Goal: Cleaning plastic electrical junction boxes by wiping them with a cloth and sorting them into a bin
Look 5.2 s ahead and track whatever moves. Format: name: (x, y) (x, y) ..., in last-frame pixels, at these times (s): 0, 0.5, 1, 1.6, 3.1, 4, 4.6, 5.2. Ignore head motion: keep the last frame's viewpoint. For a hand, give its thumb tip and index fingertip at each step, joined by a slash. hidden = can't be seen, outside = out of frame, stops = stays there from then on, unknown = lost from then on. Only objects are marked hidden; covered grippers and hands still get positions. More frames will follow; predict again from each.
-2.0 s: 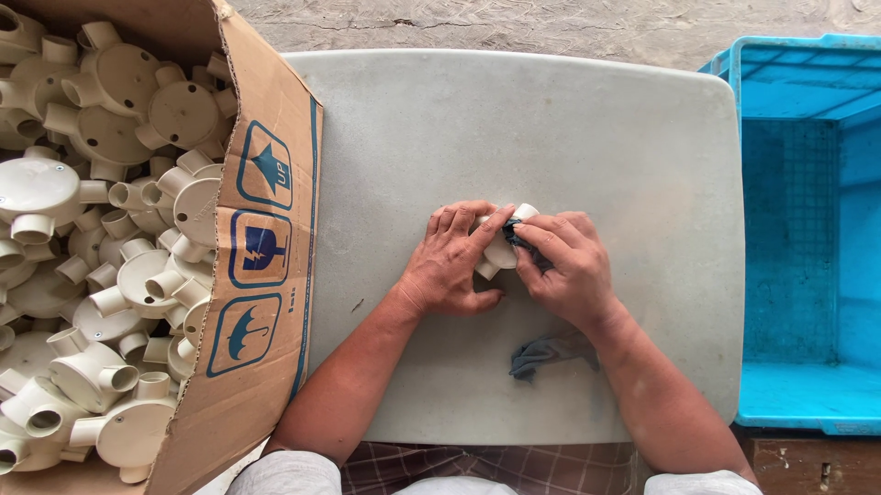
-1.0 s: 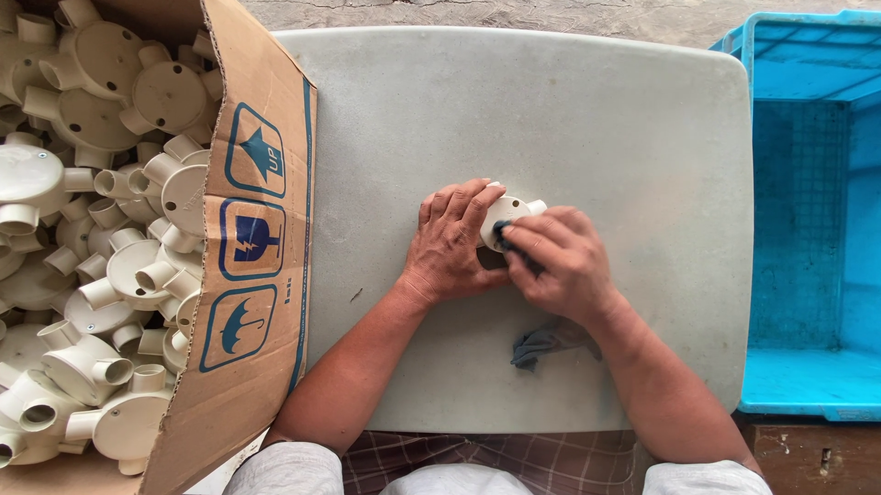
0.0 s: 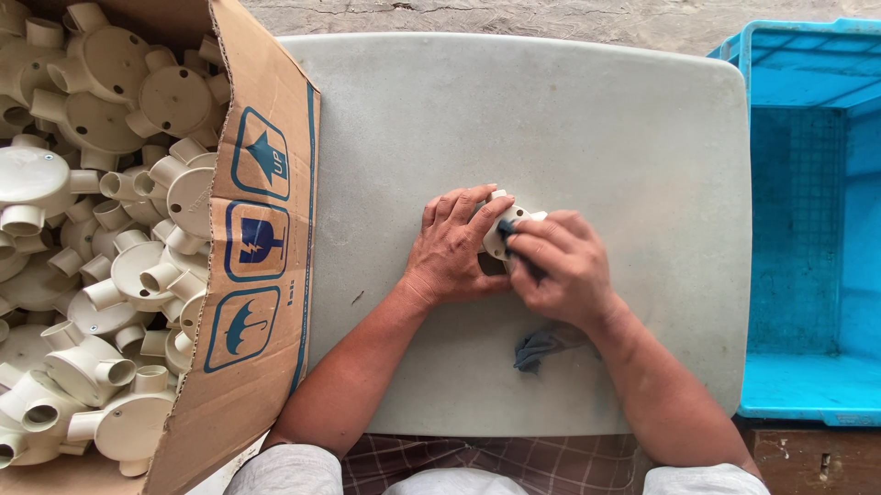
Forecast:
white round plastic junction box: (505, 231) (503, 230) (502, 229) (509, 225) (506, 224) (499, 228) (489, 218) (496, 222)
dark blue cloth rag: (515, 239) (522, 240) (523, 236) (504, 247) (497, 249) (508, 236) (542, 245) (540, 262)
left hand: (510, 280)/(510, 203) (512, 279)/(508, 200) (511, 278)/(508, 201) (502, 274)/(508, 199) (497, 275)/(504, 199) (501, 271)/(499, 197) (511, 273)/(483, 185) (497, 274)/(484, 194)
right hand: (512, 254)/(508, 243) (514, 247)/(514, 236) (513, 246)/(513, 230) (500, 261)/(495, 247) (494, 266)/(489, 250) (507, 251)/(504, 239) (522, 255)/(542, 223) (527, 238)/(529, 218)

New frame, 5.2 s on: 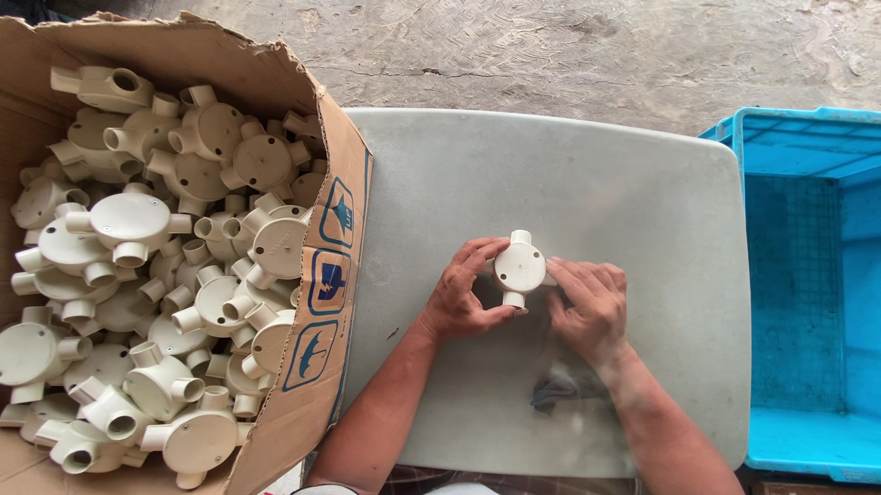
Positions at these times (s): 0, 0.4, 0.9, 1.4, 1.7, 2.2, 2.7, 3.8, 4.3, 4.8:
white round plastic junction box: (519, 268) (522, 260) (587, 269) (688, 296) (721, 324) (736, 350) (718, 343) (796, 401) (722, 392) (689, 398)
dark blue cloth rag: (556, 305) (561, 303) (591, 328) stops
left hand: (519, 315)/(509, 243) (529, 313)/(516, 237) (593, 329)/(587, 240) (702, 353)/(741, 276) (734, 380)/(792, 314) (734, 388)/(788, 343) (735, 373)/(752, 322) (843, 423)/(855, 388) (746, 397)/(751, 378) (708, 390)/(702, 392)
right hand: (545, 284)/(548, 266) (540, 298)/(551, 261) (624, 302)/(636, 278) (737, 332)/(763, 317) (776, 365)/(802, 352) (821, 399)/(815, 376) (787, 387)/(801, 359) (878, 441)/outside (795, 423)/(785, 411) (756, 426)/(743, 430)

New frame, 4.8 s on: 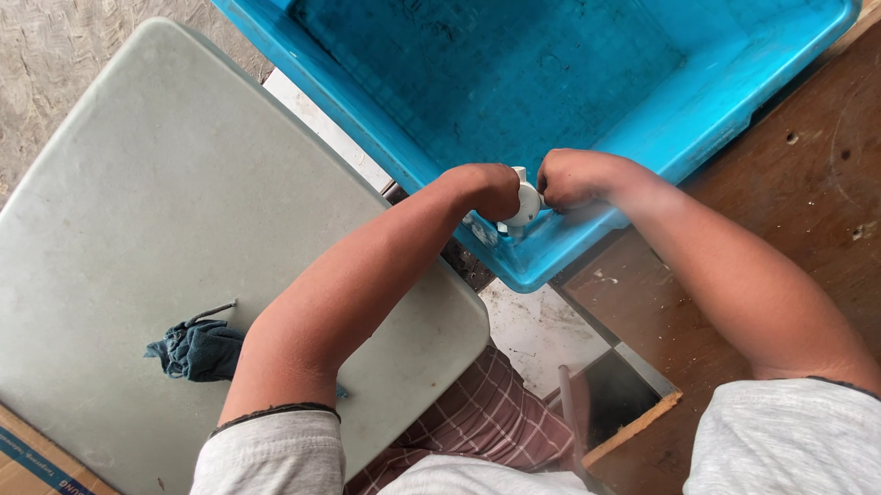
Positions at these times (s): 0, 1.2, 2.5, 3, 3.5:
white round plastic junction box: (522, 203) (511, 206) (504, 207) (504, 207) hidden
left hand: (502, 205)/(505, 206) (489, 192)/(496, 180) (493, 225)/(501, 198) (430, 254)/(426, 206) (189, 463)/(124, 417)
right hand: (556, 204)/(554, 214) (522, 202)/(519, 182) (519, 213)/(516, 192) (452, 246)/(440, 201) (192, 455)/(120, 422)

